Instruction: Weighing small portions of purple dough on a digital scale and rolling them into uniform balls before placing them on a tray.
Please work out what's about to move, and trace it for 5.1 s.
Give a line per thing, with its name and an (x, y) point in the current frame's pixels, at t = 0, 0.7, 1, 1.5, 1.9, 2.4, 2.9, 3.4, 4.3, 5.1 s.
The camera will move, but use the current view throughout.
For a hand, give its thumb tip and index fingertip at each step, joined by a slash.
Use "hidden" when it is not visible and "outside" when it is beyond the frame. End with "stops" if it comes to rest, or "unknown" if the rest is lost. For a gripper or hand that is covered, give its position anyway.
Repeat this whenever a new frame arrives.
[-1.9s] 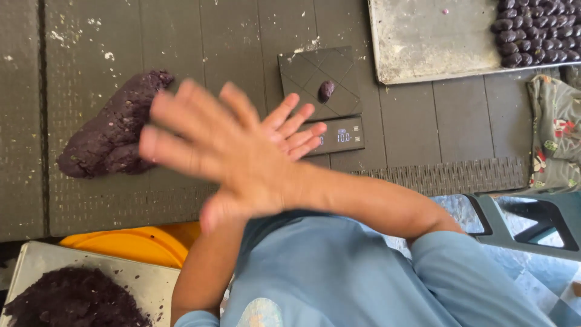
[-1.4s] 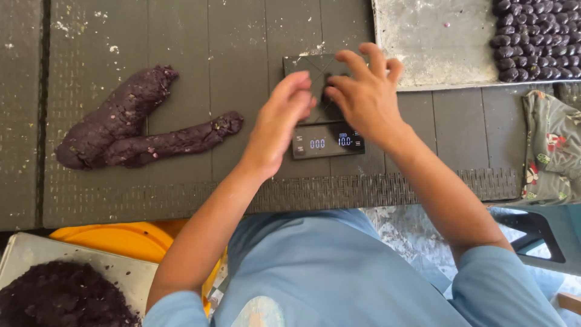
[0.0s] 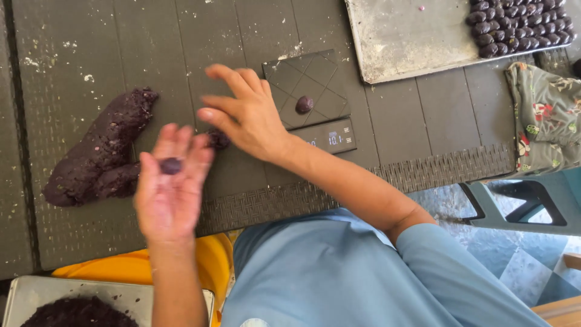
long purple dough log: (102, 162) (102, 162) (102, 162) (102, 162) (102, 162) (102, 162) (84, 175) (88, 173) (85, 170) (82, 175)
small purple dough ball: (171, 165) (231, 133) (260, 118) (301, 97) (301, 97) (299, 89) hidden hidden hidden hidden
small purple dough ball: (304, 104) (298, 102) (248, 122) (168, 154) (214, 134) (267, 111) (314, 90) (314, 90) hidden hidden
left hand: (151, 153)/(177, 132) (266, 124)/(271, 103) (321, 99)/(326, 82) (161, 143)/(169, 138) (182, 157)/(233, 99) (286, 113)/(291, 96) (213, 134)/(207, 120) (206, 138)/(206, 139) (238, 106)/(285, 96) (202, 145)/(198, 147)
right hand: (198, 129)/(196, 107) (291, 117)/(294, 95) (308, 99)/(314, 55) (212, 134)/(213, 130) (195, 244)/(133, 172) (301, 94)/(299, 79) (223, 151)/(211, 118) (226, 136)/(234, 135) (273, 153)/(247, 99) (207, 145)/(214, 138)

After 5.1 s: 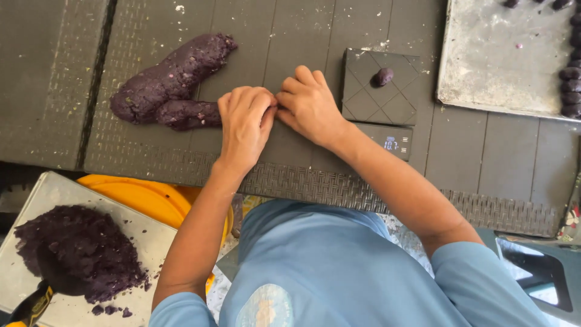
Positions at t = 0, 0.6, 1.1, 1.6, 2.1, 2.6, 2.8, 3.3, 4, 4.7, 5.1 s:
long purple dough log: (172, 93) (185, 87) stops
small purple dough ball: (383, 77) (383, 77) (336, 85) (288, 94) (239, 102) (299, 98) (323, 97) (383, 93) (380, 90) (380, 90) hidden
small purple dough ball: hidden (308, 127) (334, 108) (357, 91) (376, 77) (376, 77) (384, 79) (401, 83) (232, 108) (336, 91) (388, 82)
left hand: (273, 106)/(271, 107) (312, 86)/(325, 59) (321, 97)/(355, 80) (387, 81)/(394, 67) (240, 89)/(248, 79) (296, 98)/(335, 93) (293, 95)/(333, 89) (377, 90)/(402, 56) (224, 96)/(240, 95) (291, 96)/(334, 94) (378, 88)/(399, 67)
right hand: (274, 109)/(283, 104) (299, 118)/(298, 43) (349, 105)/(336, 53) (378, 83)/(392, 57) (270, 104)/(271, 102) (250, 179)/(235, 75) (325, 119)/(314, 74) (405, 83)/(412, 75) (257, 105)/(259, 108) (299, 185)/(264, 110) (450, 32)/(455, 6)

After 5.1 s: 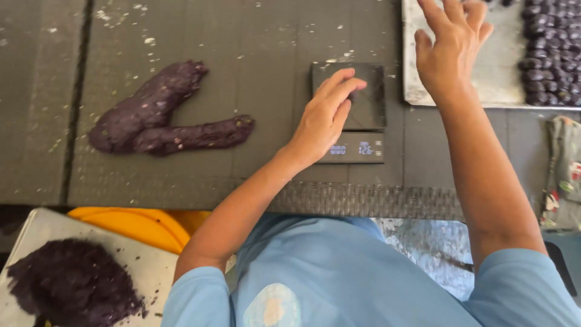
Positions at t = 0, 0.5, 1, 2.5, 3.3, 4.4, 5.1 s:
small purple dough ball: (352, 94) (351, 98) (351, 98) (214, 115) hidden (365, 95) (365, 95)
left hand: (343, 101)/(359, 81) (244, 131)/(238, 128) (237, 95)/(239, 69) (231, 115)/(232, 111) (249, 111)/(301, 112) (235, 131)/(234, 133) (278, 103)/(327, 99)
right hand: (408, 42)/(406, 19) (236, 135)/(250, 125) (253, 134)/(246, 102) (259, 119)/(258, 108) (264, 181)/(242, 123) (242, 134)/(249, 135) (259, 200)/(226, 107)

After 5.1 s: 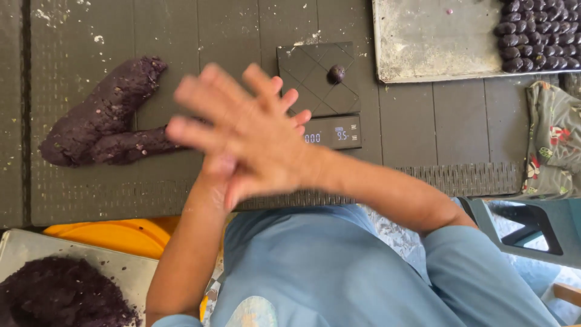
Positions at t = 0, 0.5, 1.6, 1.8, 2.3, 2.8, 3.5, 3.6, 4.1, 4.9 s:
small purple dough ball: (336, 74) (355, 59) hidden hidden hidden hidden hidden hidden hidden hidden
small purple dough ball: hidden hidden (327, 71) (327, 71) (327, 71) (243, 101) (116, 147) (134, 148) hidden hidden
small purple dough ball: hidden hidden (219, 113) (212, 127) hidden hidden (308, 82) (308, 82) (308, 82) (263, 97)
left hand: (240, 92)/(293, 83) (314, 83)/(316, 65) (180, 116)/(170, 94) (197, 97)/(184, 68) (236, 105)/(293, 97) (320, 90)/(326, 55) (104, 127)/(120, 119) (122, 131)/(140, 110) (197, 113)/(261, 106) (262, 97)/(261, 91)
right hand: (220, 201)/(173, 102) (361, 46)/(367, 46) (209, 118)/(212, 113) (220, 129)/(200, 93) (210, 242)/(169, 165) (322, 71)/(323, 45) (176, 137)/(180, 134) (168, 120)/(166, 96) (225, 199)/(175, 124) (263, 95)/(267, 61)

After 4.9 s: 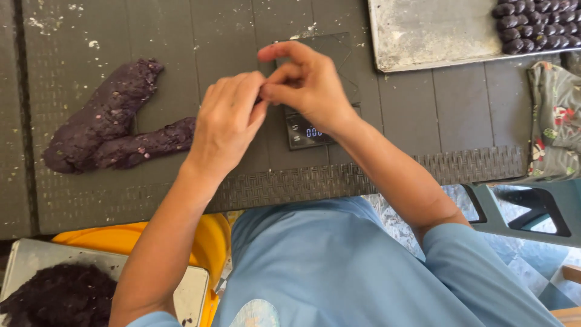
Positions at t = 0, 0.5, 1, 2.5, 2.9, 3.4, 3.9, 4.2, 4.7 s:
long purple dough log: (105, 129) (105, 129) (105, 129) (105, 129) (105, 129) (105, 129) (77, 130) (87, 129) (94, 128)
small purple dough ball: (261, 94) (131, 152) hidden (193, 124) (236, 110) (283, 94) (323, 81) stops
left hand: (260, 93)/(259, 87) (123, 136)/(139, 119) (236, 162)/(220, 124) (175, 110)/(171, 81) (200, 123)/(262, 81) (280, 90)/(287, 74) (171, 116)/(169, 110) (170, 125)/(168, 131) (174, 100)/(172, 76)
right hand: (261, 91)/(263, 57) (176, 124)/(177, 111) (196, 218)/(148, 146) (195, 131)/(191, 114) (198, 233)/(141, 145) (311, 77)/(311, 64) (182, 130)/(174, 104) (183, 133)/(185, 125) (196, 136)/(191, 127)

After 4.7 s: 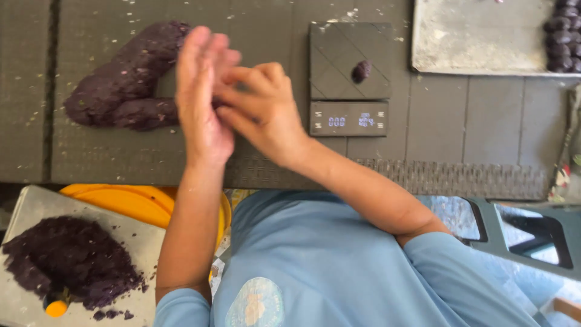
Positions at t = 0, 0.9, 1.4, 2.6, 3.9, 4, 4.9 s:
small purple dough ball: (361, 71) (358, 67) (277, 84) hidden (352, 81) (352, 81) outside
left hand: (210, 66)/(210, 42) (332, 73)/(340, 46) (280, 84)/(281, 74) (285, 85)/(297, 70) (203, 64)/(192, 32) (210, 62)/(210, 35) (350, 81)/(365, 59)
right hand: (225, 107)/(221, 97) (350, 68)/(356, 55) (283, 83)/(289, 45) (304, 74)/(305, 50) (217, 106)/(205, 78) (236, 100)/(230, 46) (413, 8)/(425, 6)

